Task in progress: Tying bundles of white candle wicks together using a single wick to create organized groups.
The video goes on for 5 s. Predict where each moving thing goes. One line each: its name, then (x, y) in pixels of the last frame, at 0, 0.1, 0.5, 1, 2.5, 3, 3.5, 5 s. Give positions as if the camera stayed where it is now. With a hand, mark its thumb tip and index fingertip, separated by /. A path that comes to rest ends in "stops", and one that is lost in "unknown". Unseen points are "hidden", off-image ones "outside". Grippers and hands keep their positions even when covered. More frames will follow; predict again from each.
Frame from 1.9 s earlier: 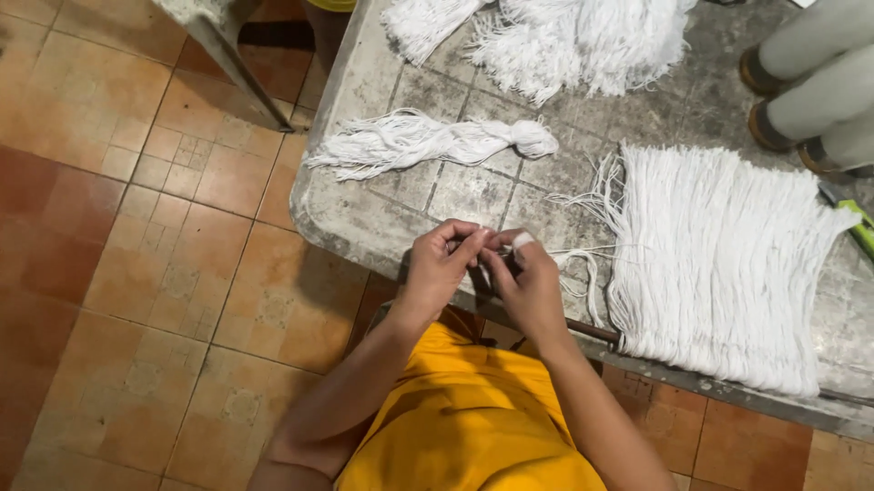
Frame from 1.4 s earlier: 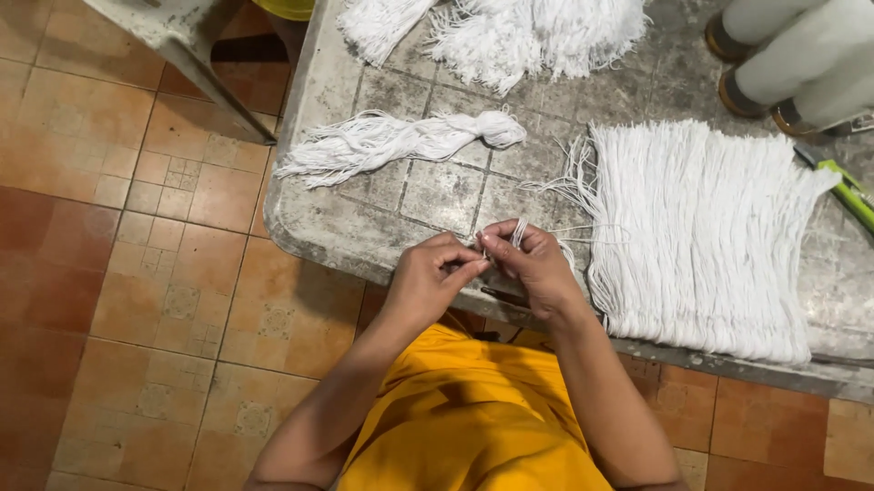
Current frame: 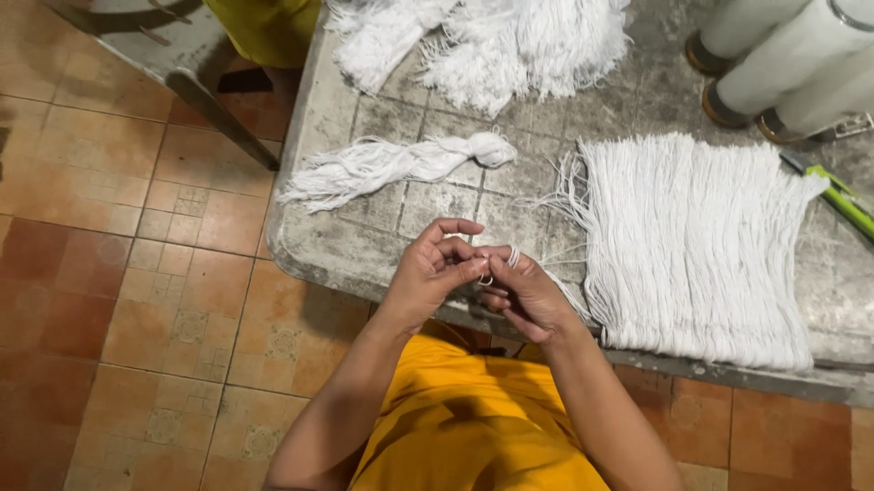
small bunch of white wicks: (508, 259) (506, 259) (502, 254) (614, 231) (499, 224) (513, 265) (537, 245) (518, 268)
left hand: (486, 268)/(473, 229) (483, 267)/(472, 228) (480, 269)/(475, 227) (395, 234)/(405, 217) (456, 246)/(442, 236) (505, 251)/(484, 254) (520, 284)/(509, 288) (511, 247)/(504, 237)
right hand: (488, 259)/(477, 256) (485, 260)/(475, 258) (479, 257)/(474, 259) (678, 189)/(685, 200) (470, 235)/(470, 226) (515, 261)/(525, 246) (529, 237)/(531, 231) (530, 238)/(528, 250)

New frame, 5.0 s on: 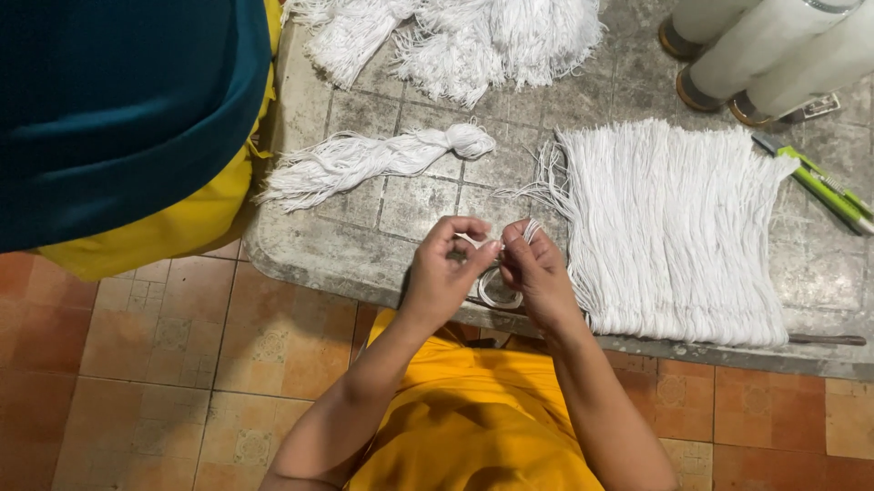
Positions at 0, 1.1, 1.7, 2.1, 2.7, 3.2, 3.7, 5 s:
small bunch of white wicks: (497, 262) (502, 265) (496, 269) (518, 254) (518, 251) (521, 253) (610, 224) (654, 389)
left hand: (489, 241)/(483, 231) (479, 243)/(479, 245) (490, 234)/(492, 227) (507, 258)/(491, 246) (497, 262)/(486, 263) (514, 283)/(509, 268) (424, 173)/(421, 143) (425, 176)/(427, 153)
right hand: (508, 231)/(507, 244) (504, 237)/(488, 241) (514, 243)/(507, 268) (549, 216)/(509, 206) (555, 216)/(522, 193) (558, 217)/(524, 199) (698, 183)/(684, 196) (645, 380)/(651, 412)

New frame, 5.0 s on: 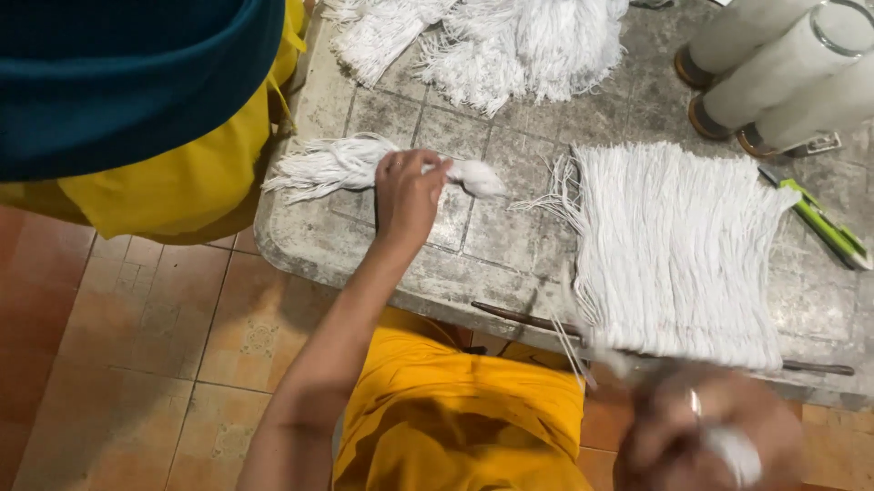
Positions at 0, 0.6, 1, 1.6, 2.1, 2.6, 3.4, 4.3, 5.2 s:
small bunch of white wicks: (669, 402) (594, 287) (587, 297) (532, 267) (533, 267) (499, 235) (513, 251) (600, 294) (602, 278)
left hand: (443, 182)/(448, 160) (433, 230)/(452, 212) (392, 224)/(393, 216) (407, 217)/(398, 221) (403, 235)/(397, 229) (435, 230)/(435, 219) (465, 244)/(466, 243) (396, 223)/(401, 220) (452, 227)/(451, 227)
right hand: (660, 393)/(665, 425) (622, 220)/(629, 214) (570, 230)/(582, 217) (443, 237)/(459, 236) (442, 240)/(456, 235) (451, 251)/(458, 243) (466, 255)/(474, 250) (652, 218)/(661, 229) (614, 237)/(625, 233)

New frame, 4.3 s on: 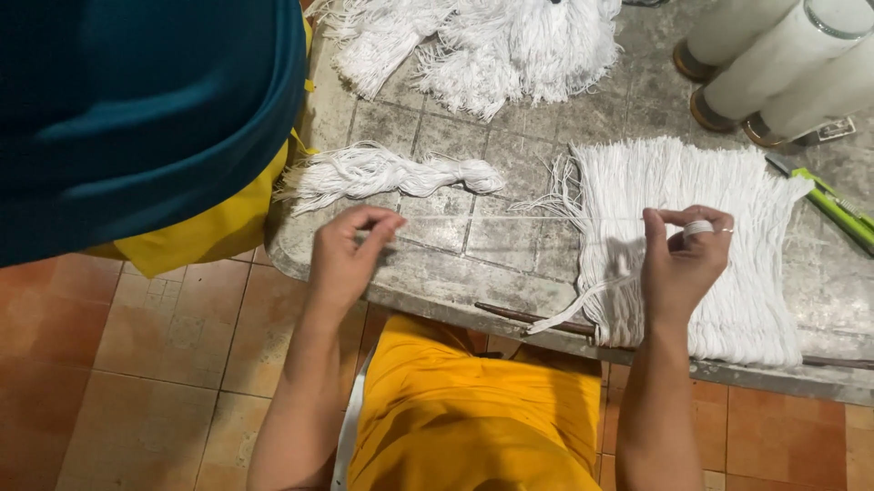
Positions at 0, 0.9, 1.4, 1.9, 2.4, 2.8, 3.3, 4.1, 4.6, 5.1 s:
small bunch of white wicks: (601, 288) (598, 271) (520, 237) (524, 254) (533, 254) (549, 245) (532, 259) (513, 272) stops
left hand: (393, 223)/(399, 221) (445, 225)/(445, 225) (491, 250)/(488, 248) (520, 261)/(521, 256) (524, 251)/(531, 243) (539, 258)/(527, 244) (532, 242)/(532, 230) (500, 234)/(509, 238) (490, 225)/(500, 228) (496, 233)/(501, 237)
right hand: (651, 210)/(660, 220) (613, 231)/(624, 226) (489, 244)/(494, 234) (525, 263)/(526, 252) (532, 254)/(538, 242) (533, 233)/(541, 232) (539, 237)/(536, 247) (530, 242)/(529, 250) (530, 245)/(520, 249) (518, 248)/(516, 251)

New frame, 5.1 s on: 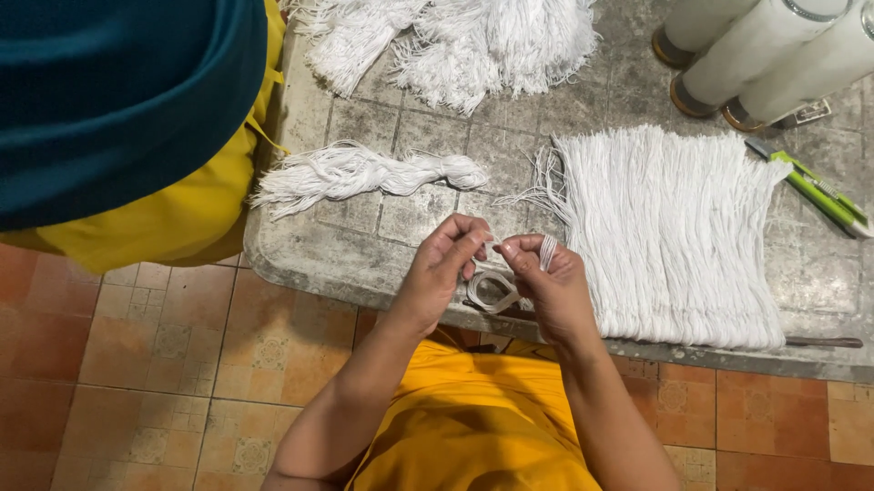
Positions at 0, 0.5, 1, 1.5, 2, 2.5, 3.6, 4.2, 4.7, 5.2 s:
small bunch of white wicks: (496, 273) (495, 274) (497, 268) (521, 254) (547, 262) (544, 205) (552, 192) (548, 183) (539, 337) (593, 280)
left hand: (477, 232)/(482, 235) (464, 229)/(471, 231) (484, 253)/(483, 251) (517, 269)/(507, 252) (491, 273)/(496, 241) (434, 210)/(442, 189) (436, 210)/(438, 195) (437, 211)/(439, 193) (469, 210)/(491, 192) (416, 225)/(433, 219)
right hand: (499, 246)/(498, 250) (502, 245)/(492, 253) (488, 266)/(493, 263) (560, 230)/(509, 197) (607, 218)/(580, 205) (495, 223)/(496, 211) (484, 180)/(484, 170) (510, 196)/(515, 190) (519, 270)/(521, 266) (613, 212)/(614, 205)

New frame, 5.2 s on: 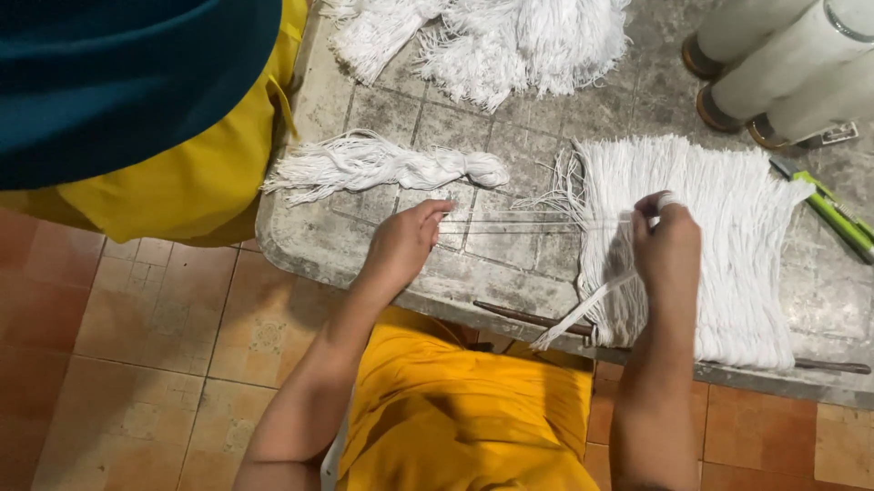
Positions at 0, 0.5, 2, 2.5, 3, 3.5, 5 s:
small bunch of white wicks: (608, 286) (538, 265) (525, 247) (533, 240) (527, 243) (517, 248) (526, 228)
left hand: (436, 219)/(452, 214) (393, 212)/(401, 208) (483, 245)/(479, 243) (473, 241)/(473, 240) (485, 251)/(476, 237) (485, 254)/(466, 237) (460, 228)/(464, 227)
right hand: (634, 220)/(636, 212) (450, 234)/(458, 218) (482, 246)/(485, 237) (501, 237)/(494, 232) (485, 244)/(480, 242) (481, 244)/(470, 244) (509, 251)/(530, 238)

